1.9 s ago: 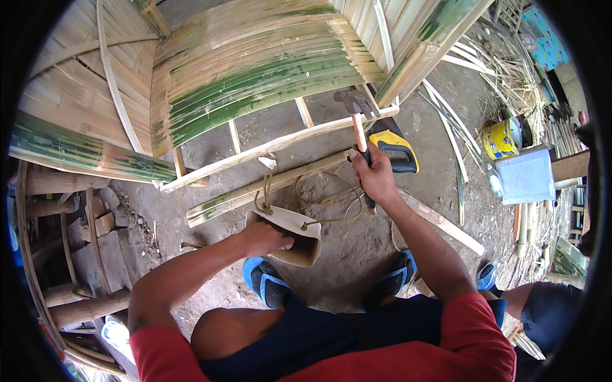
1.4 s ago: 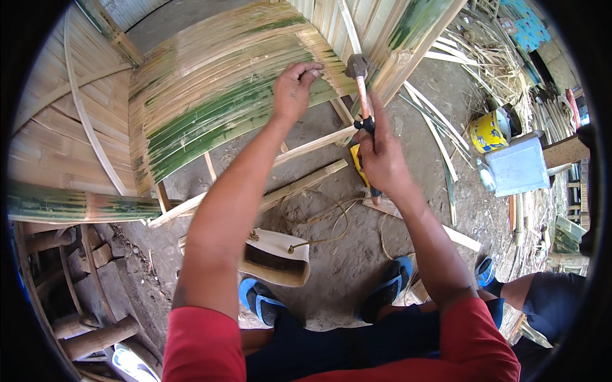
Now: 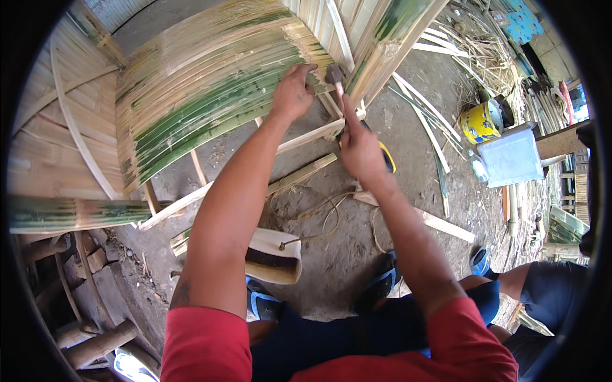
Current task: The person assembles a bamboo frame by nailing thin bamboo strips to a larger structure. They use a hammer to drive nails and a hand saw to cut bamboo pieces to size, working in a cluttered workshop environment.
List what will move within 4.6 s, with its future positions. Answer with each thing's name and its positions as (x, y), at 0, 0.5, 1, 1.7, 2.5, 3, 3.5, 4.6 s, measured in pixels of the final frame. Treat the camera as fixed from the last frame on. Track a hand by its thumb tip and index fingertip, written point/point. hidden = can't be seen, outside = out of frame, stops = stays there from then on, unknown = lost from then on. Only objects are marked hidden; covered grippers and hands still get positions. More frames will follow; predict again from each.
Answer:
claw hammer: (340, 98) (351, 72) (340, 102) (341, 103) (272, 115) (293, 82) (313, 93) (268, 135)
left hand: (309, 86)/(314, 70) (265, 263)/(266, 257) (260, 256)/(262, 249) (270, 237)/(264, 231) (253, 109)/(256, 103) (229, 139)/(236, 126) (262, 248)/(263, 236) (207, 220)/(204, 213)
right hand: (355, 127)/(355, 81) (354, 122)/(357, 77) (348, 131)/(346, 97) (344, 133)/(350, 100) (304, 151)/(280, 95) (316, 139)/(301, 85) (312, 145)/(301, 98) (290, 160)/(268, 124)

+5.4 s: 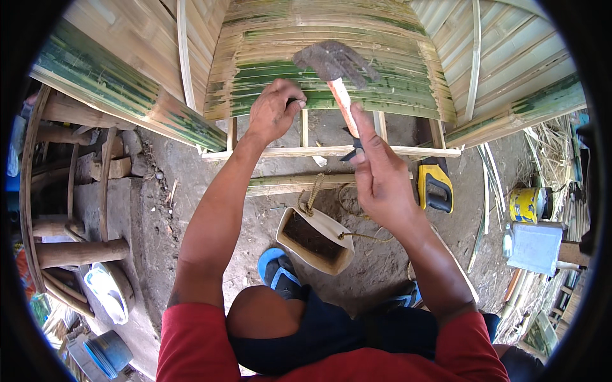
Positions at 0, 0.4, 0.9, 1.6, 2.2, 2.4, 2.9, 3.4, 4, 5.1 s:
claw hammer: (348, 113) (338, 114) (334, 99) (331, 110) (329, 114) (327, 114) (266, 106) (247, 112) (250, 101) (395, 224)
left hand: (301, 104)/(300, 100) (300, 104)/(299, 100) (278, 101)/(285, 89) (314, 234)/(319, 227) (248, 152)/(249, 150) (235, 120)/(234, 117) (228, 112)/(224, 114) (230, 110)/(227, 113) (260, 160)/(255, 144) (294, 181)/(298, 170)
right hand: (358, 161)/(353, 107) (352, 159)/(343, 107) (352, 150)/(346, 101) (346, 146)/(336, 105) (345, 149)/(336, 111) (341, 150)/(333, 112) (292, 145)/(275, 103) (273, 136)/(248, 98) (260, 138)/(249, 86) (409, 229)/(411, 221)

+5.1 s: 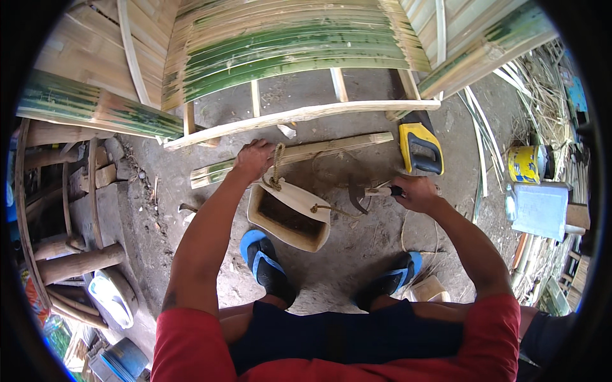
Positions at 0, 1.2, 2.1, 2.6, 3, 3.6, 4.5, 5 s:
claw hammer: (381, 192) (385, 192) (384, 193) (385, 192) (387, 194) (436, 91) (188, 104) (170, 53)
thin green bamboo strip: (292, 155) (309, 25) (300, 30) (302, 78) (310, 78) (313, 88) (291, 88) (292, 95)
left hand: (268, 159)/(271, 147) (267, 45)/(272, 20) (263, 59)/(272, 39) (274, 92)/(284, 73) (301, 85)/(306, 67) (371, 84)/(387, 73) (254, 123)/(236, 91) (254, 142)/(238, 107)
right hand: (396, 196)/(397, 186) (397, 198)/(400, 185) (396, 198)/(397, 185) (396, 200)/(396, 185) (375, 196)/(375, 180) (432, 99)/(442, 83) (195, 109)/(198, 96) (171, 61)/(183, 63)

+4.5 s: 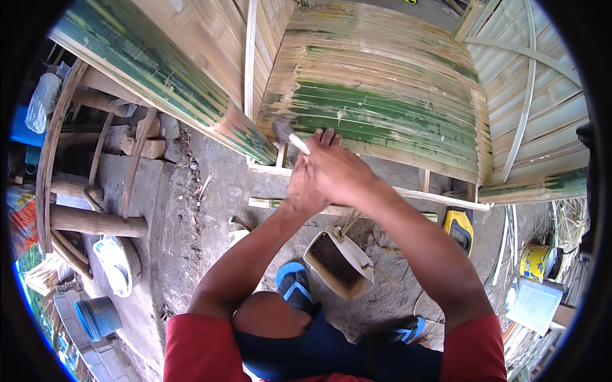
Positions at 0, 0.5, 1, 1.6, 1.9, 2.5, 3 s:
claw hammer: (306, 149) (306, 89) (305, 141) (351, 96) (422, 223) (418, 271) (415, 281)
thin green bamboo strip: (378, 153) (374, 157) (382, 158) (377, 152) (379, 151) (396, 152) (396, 152)
left hand: (341, 177)/(336, 141) (333, 192)/(329, 154) (335, 191)/(329, 155) (335, 186)/(334, 143) (335, 183)/(337, 142) (339, 256)/(338, 254) (336, 281)/(340, 273)
right hand: (307, 154)/(311, 140) (303, 97)/(306, 100) (310, 121)/(314, 119) (347, 121)/(352, 117) (413, 228)/(419, 222) (412, 279)/(421, 271) (420, 266)/(424, 262)

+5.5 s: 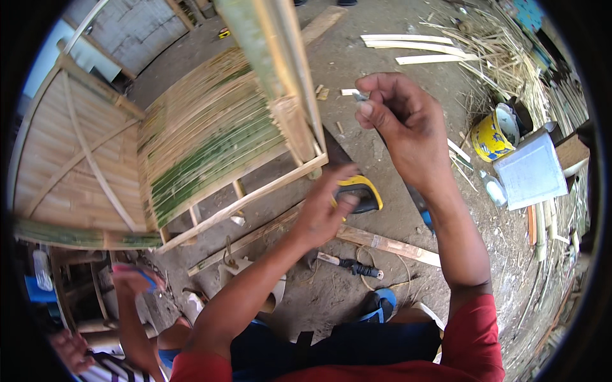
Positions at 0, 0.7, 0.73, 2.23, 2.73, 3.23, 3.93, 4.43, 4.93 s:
thin green bamboo strip: (225, 181) (220, 187) (221, 187) (153, 153) (154, 153) (153, 155) (154, 160) (154, 162) (200, 155)
machete with blue handle: (404, 172) (195, 241) (194, 237) (154, 220) (157, 203) (159, 209) (161, 218) (183, 210) (350, 227)
left hand: (353, 196)/(351, 169) (206, 205)/(199, 187) (205, 206)/(199, 189) (137, 154)/(152, 160) (136, 154)/(151, 160) (137, 156)/(151, 162) (133, 165)/(150, 166) (136, 163)/(151, 165) (191, 173)/(188, 155)
right hand: (363, 102)/(361, 87) (304, 228)/(314, 222) (307, 229)/(316, 223) (253, 224)/(256, 203) (243, 211)/(253, 199) (250, 213)/(258, 201) (256, 217)/(265, 205) (273, 216)/(282, 205) (404, 244)/(412, 237)

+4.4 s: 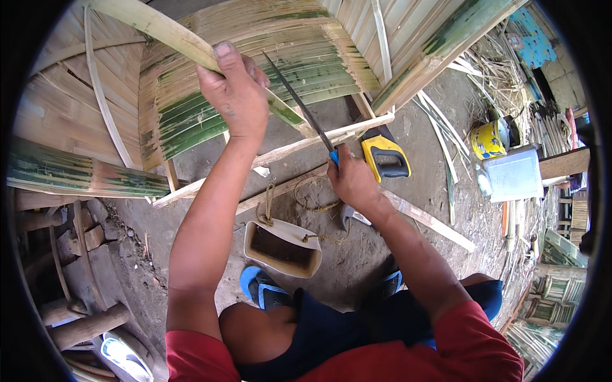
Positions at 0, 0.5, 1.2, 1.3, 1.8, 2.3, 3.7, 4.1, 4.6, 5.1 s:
claw hammer: (364, 220) (364, 220) (364, 220) (368, 218) (380, 163) (386, 110) (398, 63) (392, 83) (394, 91) (376, 103)
thin green bamboo strip: (218, 61) (251, 80) (258, 96) (263, 108) (270, 120) (263, 122) (282, 117) stops
machete with blue handle: (312, 122) (408, 185) (413, 196) stops
left hand: (226, 39)/(232, 57) (247, 95)/(246, 74) (237, 116)/(240, 94) (239, 126)/(244, 104) (243, 140)/(252, 122) (251, 155)/(257, 144) (340, 80)/(338, 77) (359, 95)/(357, 92) (359, 97)/(355, 93) (301, 196)/(303, 195)
right hand: (332, 165)/(341, 154) (419, 212)/(427, 206) (358, 229)/(361, 212) (363, 225)/(367, 210) (374, 166)/(381, 159) (385, 117)/(382, 88) (402, 111)/(403, 66) (402, 133)/(400, 86) (389, 139)/(400, 93) (383, 145)/(390, 101)

